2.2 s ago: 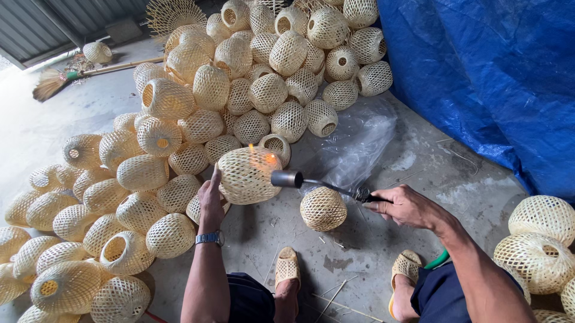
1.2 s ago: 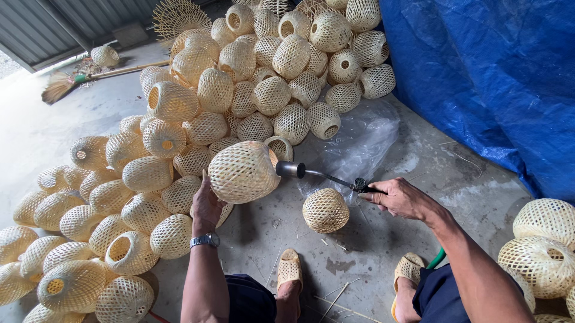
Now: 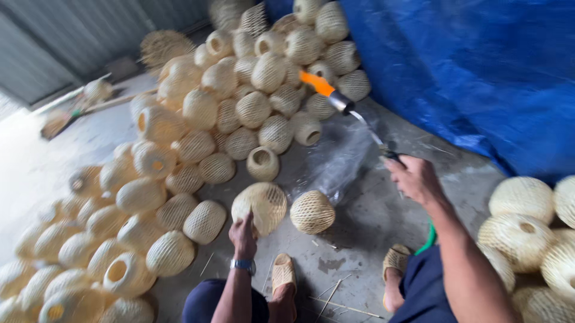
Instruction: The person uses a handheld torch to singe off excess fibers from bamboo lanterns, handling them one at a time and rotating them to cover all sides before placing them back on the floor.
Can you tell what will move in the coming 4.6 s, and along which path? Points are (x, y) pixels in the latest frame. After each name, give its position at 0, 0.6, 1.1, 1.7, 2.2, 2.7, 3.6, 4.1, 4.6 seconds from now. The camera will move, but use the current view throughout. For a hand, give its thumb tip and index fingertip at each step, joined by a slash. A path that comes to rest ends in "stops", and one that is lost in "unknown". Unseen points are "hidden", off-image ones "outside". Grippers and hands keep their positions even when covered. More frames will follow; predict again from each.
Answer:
handheld gas torch: (367, 127) (385, 134) (362, 145) (335, 149) (335, 145) (325, 175) (310, 181) (304, 194) (329, 158)
woven bamboo lantern: (260, 208) outside outside hidden hidden hidden hidden hidden hidden
woven bamboo lantern: (313, 212) (313, 212) (313, 212) (313, 212) (302, 213) (269, 176) (226, 185) (217, 179) (237, 182)
left hand: (249, 213)/(249, 222) (485, 272)/(504, 219) (337, 223)/(333, 214) (301, 211)/(301, 213) (285, 215)/(287, 223) (240, 179)/(246, 178) (190, 191)/(204, 182) (184, 190)/(197, 180) (205, 187)/(213, 180)
right hand: (387, 162)/(388, 172) (395, 162)/(400, 162) (369, 175)/(377, 181) (352, 179)/(360, 184) (351, 171)/(361, 175) (351, 190)/(362, 196) (336, 198)/(344, 204) (335, 205)/(335, 202) (348, 180)/(358, 189)

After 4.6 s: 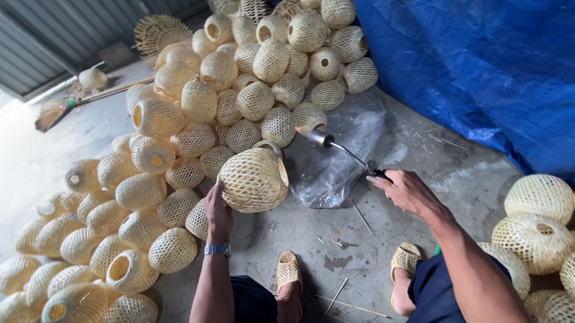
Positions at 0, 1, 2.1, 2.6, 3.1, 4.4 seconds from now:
handheld gas torch: (351, 156) (361, 153) (349, 158) (324, 177) (325, 177) (324, 183)
woven bamboo lantern: (269, 147) (269, 147) (253, 184) (253, 169) (246, 182) (239, 185)
left hand: (219, 183)/(227, 176) (308, 201)/(305, 198) (258, 191)/(254, 191) (235, 179)/(239, 186) (215, 188)/(222, 187) (198, 189)/(213, 185)
right hand: (372, 181)/(382, 190) (382, 178)/(394, 184) (370, 181)/(381, 185) (354, 199)/(355, 195) (353, 198)/(352, 197) (358, 202)/(357, 198)

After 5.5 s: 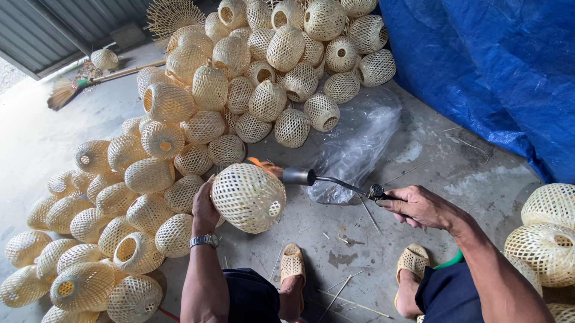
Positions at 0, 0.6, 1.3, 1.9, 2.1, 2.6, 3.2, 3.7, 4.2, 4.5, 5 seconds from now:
handheld gas torch: (343, 184) (338, 190) (325, 184) (331, 159) (328, 151) (336, 148) (361, 132) (365, 133) (343, 170) (337, 175) (333, 175)
woven bamboo lantern: (249, 197) (251, 180) (266, 181) (279, 185) (305, 191) (344, 212) (342, 195) (321, 183) (263, 167) (259, 168) (258, 166)
left hand: (210, 182)/(218, 174) (217, 183)/(223, 183) (252, 184)/(237, 169) (287, 203)/(286, 192) (313, 223)/(320, 207) (328, 224)/(326, 210) (294, 200)/(302, 202) (282, 194)/(299, 189) (238, 185)/(247, 183) (239, 184)/(248, 184) (246, 179)/(242, 182)
right hand: (381, 203)/(392, 215) (371, 209)/(370, 208) (358, 202)/(358, 198) (355, 192)/(366, 192) (343, 193)/(360, 184) (366, 182)/(372, 179) (379, 175)/(390, 176) (374, 171)/(391, 177) (372, 198)/(383, 209) (366, 203)/(376, 208) (372, 196)/(377, 206)

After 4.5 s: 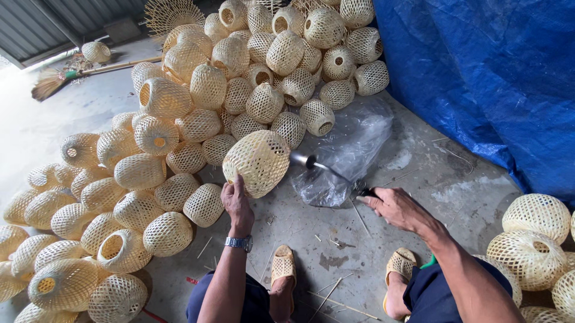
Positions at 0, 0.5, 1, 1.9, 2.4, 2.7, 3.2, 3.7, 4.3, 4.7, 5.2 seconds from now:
handheld gas torch: (335, 174) (331, 173) (347, 169) (345, 179) (346, 173) (343, 173) (335, 175) (333, 171) (333, 172) (336, 169) (334, 174)
woven bamboo lantern: (257, 163) (256, 161) (261, 171) (246, 202) (239, 176) (238, 173) (237, 159) (242, 163) (243, 176) (243, 182) (239, 162)
left hand: (236, 179)/(245, 179) (244, 174)/(239, 177) (233, 171)/(234, 179) (207, 178)/(220, 173) (206, 174)/(220, 167) (207, 173)/(222, 165) (203, 174)/(224, 167) (204, 171)/(210, 167) (204, 169)/(214, 174) (200, 173)/(213, 165) (200, 172)/(219, 162)
right hand: (362, 201)/(371, 208) (368, 195)/(372, 205) (377, 196)/(389, 212) (387, 201)/(394, 214) (387, 196)/(390, 210) (382, 195)/(389, 209) (371, 198)/(378, 212) (366, 197)/(364, 203) (370, 192)/(373, 204) (372, 191)/(375, 203) (369, 196)/(375, 208)

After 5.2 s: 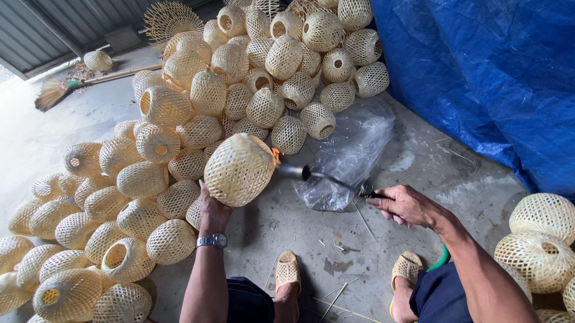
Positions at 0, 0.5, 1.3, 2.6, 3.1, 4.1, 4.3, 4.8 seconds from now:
handheld gas torch: (335, 180) (333, 179) (355, 160) (384, 161) (358, 157) (367, 165) (357, 170) (340, 179)
woven bamboo lantern: (239, 170) (256, 198) (274, 192) hidden hidden hidden hidden hidden
woven bamboo lantern: (194, 214) (194, 214) (194, 214) (194, 214) (194, 214) (178, 190) (182, 189) (189, 187)
left hand: (200, 181)/(220, 170) (220, 182)/(228, 178) (248, 199)/(252, 204) (321, 264)/(323, 243) (215, 246)/(213, 238) (188, 208)/(179, 219) (204, 206)/(208, 211) (194, 197)/(199, 201)
right hand: (371, 202)/(377, 214) (371, 196)/(371, 202) (374, 184)/(387, 196) (393, 191)/(403, 193) (383, 191)/(391, 194) (385, 194)/(389, 197) (382, 197)/(385, 197) (370, 206)/(373, 197)

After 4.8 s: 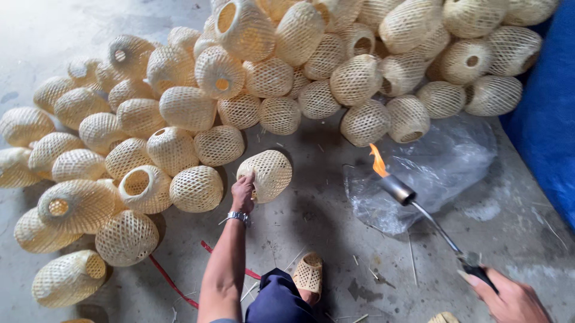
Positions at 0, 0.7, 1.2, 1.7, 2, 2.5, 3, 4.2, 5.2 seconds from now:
handheld gas torch: (437, 226) (432, 254) (455, 257) (455, 249) (452, 252) (460, 256) (466, 256) (493, 241) (457, 213)
woven bamboo lantern: (265, 176) (310, 188) (322, 192) (322, 176) (320, 174) (320, 191) (321, 198) (336, 186) (409, 263)
left hand: (251, 170)/(254, 176) (281, 171)/(286, 168) (285, 169)/(298, 163) (281, 167)/(292, 159) (278, 166)/(299, 164) (286, 168)/(293, 161) (287, 169)/(298, 162) (299, 172)/(316, 166) (398, 248)/(392, 223)
right hand: (471, 281)/(476, 269) (481, 303)/(469, 284) (506, 314)/(492, 290) (501, 311)/(487, 290) (495, 311)/(488, 283) (512, 311)/(493, 303) (513, 308)/(505, 317) (522, 306)/(501, 300) (473, 270)/(481, 274)

